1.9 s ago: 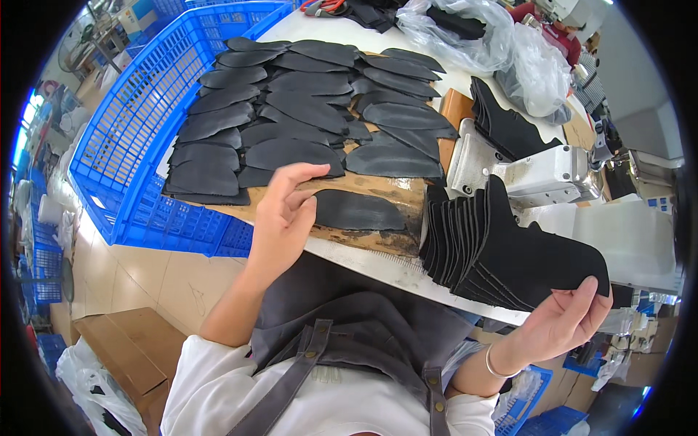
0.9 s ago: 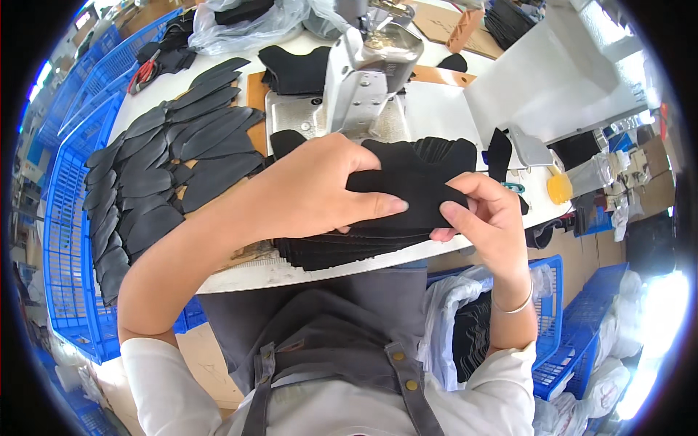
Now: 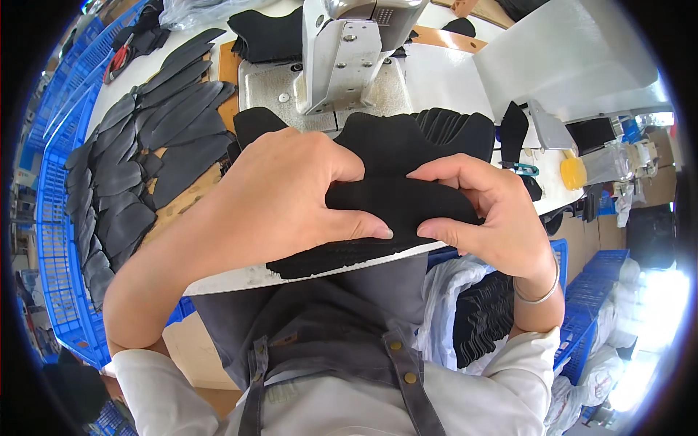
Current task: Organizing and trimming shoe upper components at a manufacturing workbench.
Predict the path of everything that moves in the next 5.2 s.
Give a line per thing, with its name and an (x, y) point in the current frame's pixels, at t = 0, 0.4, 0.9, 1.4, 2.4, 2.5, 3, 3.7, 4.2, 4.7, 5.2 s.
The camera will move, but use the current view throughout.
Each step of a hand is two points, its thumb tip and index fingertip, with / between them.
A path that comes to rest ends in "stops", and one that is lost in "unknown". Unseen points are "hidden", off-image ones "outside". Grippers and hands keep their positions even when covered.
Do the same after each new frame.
black oval fabric patch: (400, 207) (400, 209) (389, 204) (384, 206) (411, 204) (411, 202) (410, 197) hidden hidden hidden hidden
black oval fabric patch: (182, 241) (182, 241) (182, 241) (182, 241) (182, 241) (182, 241) (182, 241) (182, 241) (182, 241) (182, 241) (194, 224)
black wavy-edged shoe upper: (380, 158) (380, 158) (380, 158) (380, 158) (380, 158) (380, 158) (380, 158) (151, 67) (254, 21) (273, 49) (274, 29)
left hand: (380, 233)/(299, 191) (375, 230)/(301, 196) (348, 216)/(302, 205) (330, 227)/(312, 205) (371, 287)/(399, 216) (361, 285)/(406, 221) (377, 281)/(414, 212) (93, 164)/(97, 90) (311, 44)/(326, 21) (289, 73)/(331, 1) (209, 218)/(193, 207)
right hand: (426, 231)/(420, 179) (409, 232)/(411, 152) (413, 234)/(408, 145) (407, 234)/(404, 141) (438, 200)/(462, 199) (436, 199)/(462, 197) (447, 205)/(467, 170) (404, 248)/(398, 175) (404, 253)/(395, 184) (426, 241)/(373, 132) (407, 290)/(401, 267)

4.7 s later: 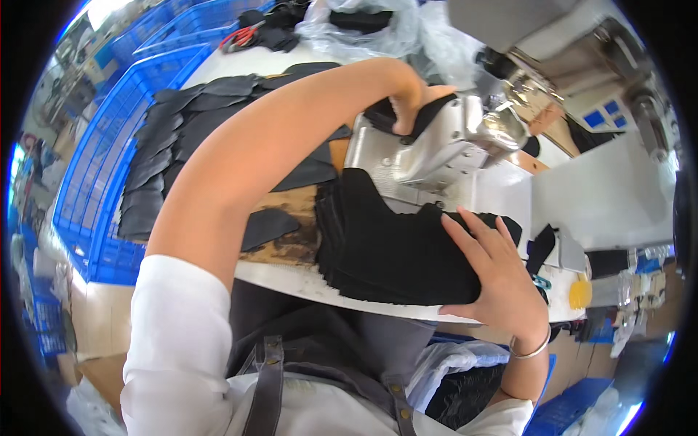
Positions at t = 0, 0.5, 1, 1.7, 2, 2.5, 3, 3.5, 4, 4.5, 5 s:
black oval fabric patch: (265, 228) (274, 221) (286, 260) (452, 280) (448, 274) (443, 273) (440, 273) (426, 271) (434, 272) (455, 276) (460, 278)
black wavy-edged shoe upper: (390, 114) (407, 105) stops
left hand: (396, 141)/(445, 92) (291, 223)/(281, 207) (261, 251)/(270, 247) (421, 288)/(404, 264) (425, 283)/(399, 253) (419, 288)/(398, 252) (418, 284)/(400, 252) (398, 264)/(372, 247) (387, 281)/(402, 257) (392, 306)/(431, 270) (388, 292)/(431, 276)
right hand: (451, 310)/(451, 218) (427, 339)/(435, 318) (369, 356)/(385, 334) (460, 277)/(454, 259) (448, 291)/(455, 255) (446, 293)/(453, 255) (438, 296)/(448, 251) (436, 297)/(446, 246) (436, 296)/(447, 245) (476, 276)/(486, 282) (470, 286)/(486, 290)

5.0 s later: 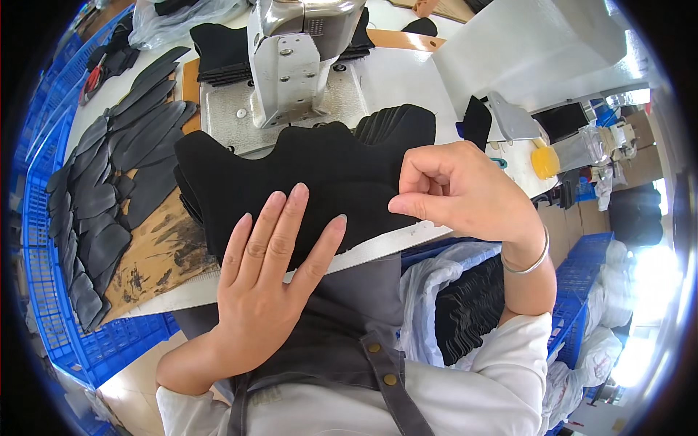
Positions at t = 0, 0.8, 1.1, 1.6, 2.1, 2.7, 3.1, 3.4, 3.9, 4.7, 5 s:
black oval fabric patch: hidden hidden hidden hidden hidden hidden hidden hidden hidden (132, 248) (126, 231)
bunch of dark oval patches: (150, 135) (150, 135) (150, 135) (150, 135) (150, 135) (164, 131) (166, 124) (142, 106) (92, 170) (138, 260) (157, 253)
black wavy-edged shoe upper: (305, 177) (294, 172) (126, 188) (212, 36) (228, 37) stops
left hand: (299, 258)/(337, 218) (335, 270)/(331, 185) (205, 232)/(196, 181) (268, 41)/(275, 24) (125, 146)/(119, 155) (146, 128)/(134, 131) (154, 92)/(154, 100) (108, 73)/(119, 75) (66, 195)/(72, 189) (146, 283)/(145, 290) (147, 279)/(136, 273)
right hand: (394, 208)/(418, 204) (411, 223)/(393, 179) (382, 237)/(379, 200) (430, 227)/(418, 215) (465, 226)/(458, 215) (467, 233)/(461, 221) (476, 228)/(470, 215) (417, 198)/(400, 169) (228, 207)/(176, 182) (146, 268)/(134, 258) (155, 227)/(142, 216)

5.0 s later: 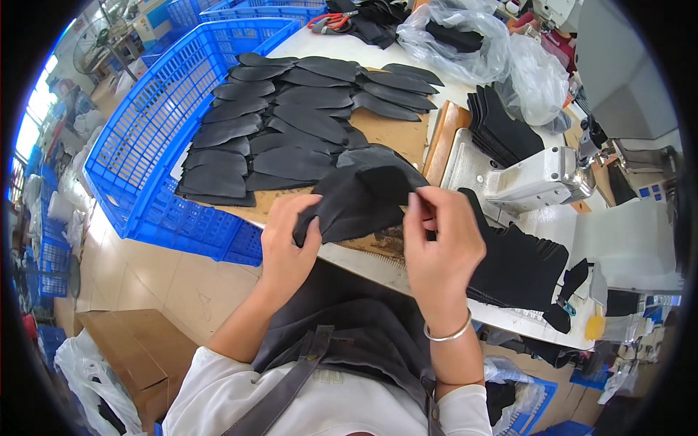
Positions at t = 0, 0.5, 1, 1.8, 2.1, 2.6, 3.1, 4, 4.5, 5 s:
black oval fabric patch: (386, 185) (532, 275) (518, 291) (512, 285) (511, 286) (506, 284) (503, 284) (513, 289) (518, 286) (519, 285)
black oval fabric patch: (325, 209) (331, 189) stops
bunch of dark oval patches: (354, 213) (365, 198) stops
left hand: (317, 220)/(315, 208) (333, 211)/(323, 190) (508, 299)/(492, 277) (496, 296)/(487, 263) (497, 297)/(485, 264) (493, 286)/(483, 255) (481, 281)/(465, 260) (473, 319)/(519, 258) (460, 328)/(511, 302) (458, 324)/(510, 302)
right hand: (415, 206)/(425, 194) (543, 287)/(576, 266) (522, 306)/(534, 287) (517, 303)/(528, 275) (512, 307)/(527, 275) (503, 306)/(522, 268) (505, 304)/(526, 268) (533, 281)/(537, 289) (530, 293)/(540, 297) (531, 295)/(539, 300)

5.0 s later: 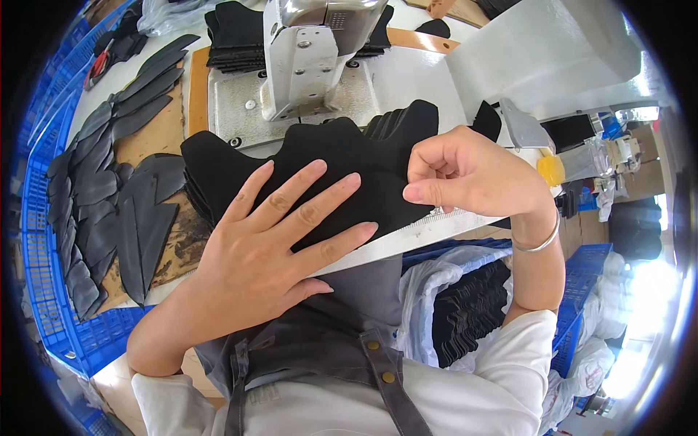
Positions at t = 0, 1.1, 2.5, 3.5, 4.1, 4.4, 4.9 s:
black oval fabric patch: (376, 198) (359, 206) hidden hidden hidden hidden hidden
black oval fabric patch: (131, 242) (131, 242) (131, 242) (134, 246) (227, 341) (341, 210) (345, 208)
left hand: (319, 294)/(369, 233) (322, 288)/(376, 233) (135, 146)/(130, 141) (53, 326)/(57, 322) (203, 349)/(171, 320) (312, 225)/(289, 199) (327, 229)/(272, 218)
right hand: (405, 202)/(426, 199) (399, 236)/(383, 174) (365, 303)/(347, 303) (162, 281)/(144, 220) (274, 356)/(258, 318) (363, 224)/(367, 208) (361, 228)/(374, 204)

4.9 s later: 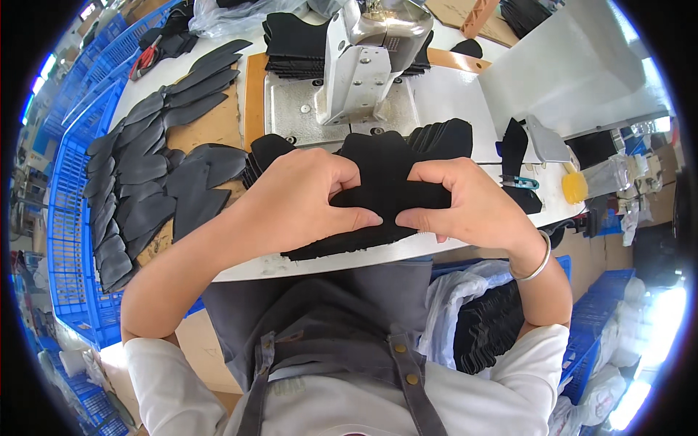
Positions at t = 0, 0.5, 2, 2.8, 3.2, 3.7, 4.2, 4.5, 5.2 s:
black oval fabric patch: (389, 202) (389, 204) (403, 205) stops
left hand: (371, 222)/(324, 206) (371, 220)/(326, 202) (363, 276)/(397, 226) (351, 257)/(392, 224) (347, 256)/(391, 225) (349, 255)/(386, 227) (351, 256)/(389, 229) (350, 255)/(388, 228) (353, 263)/(388, 214)
right hand: (401, 223)/(413, 204) (402, 224)/(412, 202) (435, 197)/(454, 199) (434, 201)/(451, 202) (435, 200)/(454, 202) (436, 200)/(454, 203) (436, 203)/(453, 204) (435, 202)/(453, 203) (440, 201)/(459, 194)

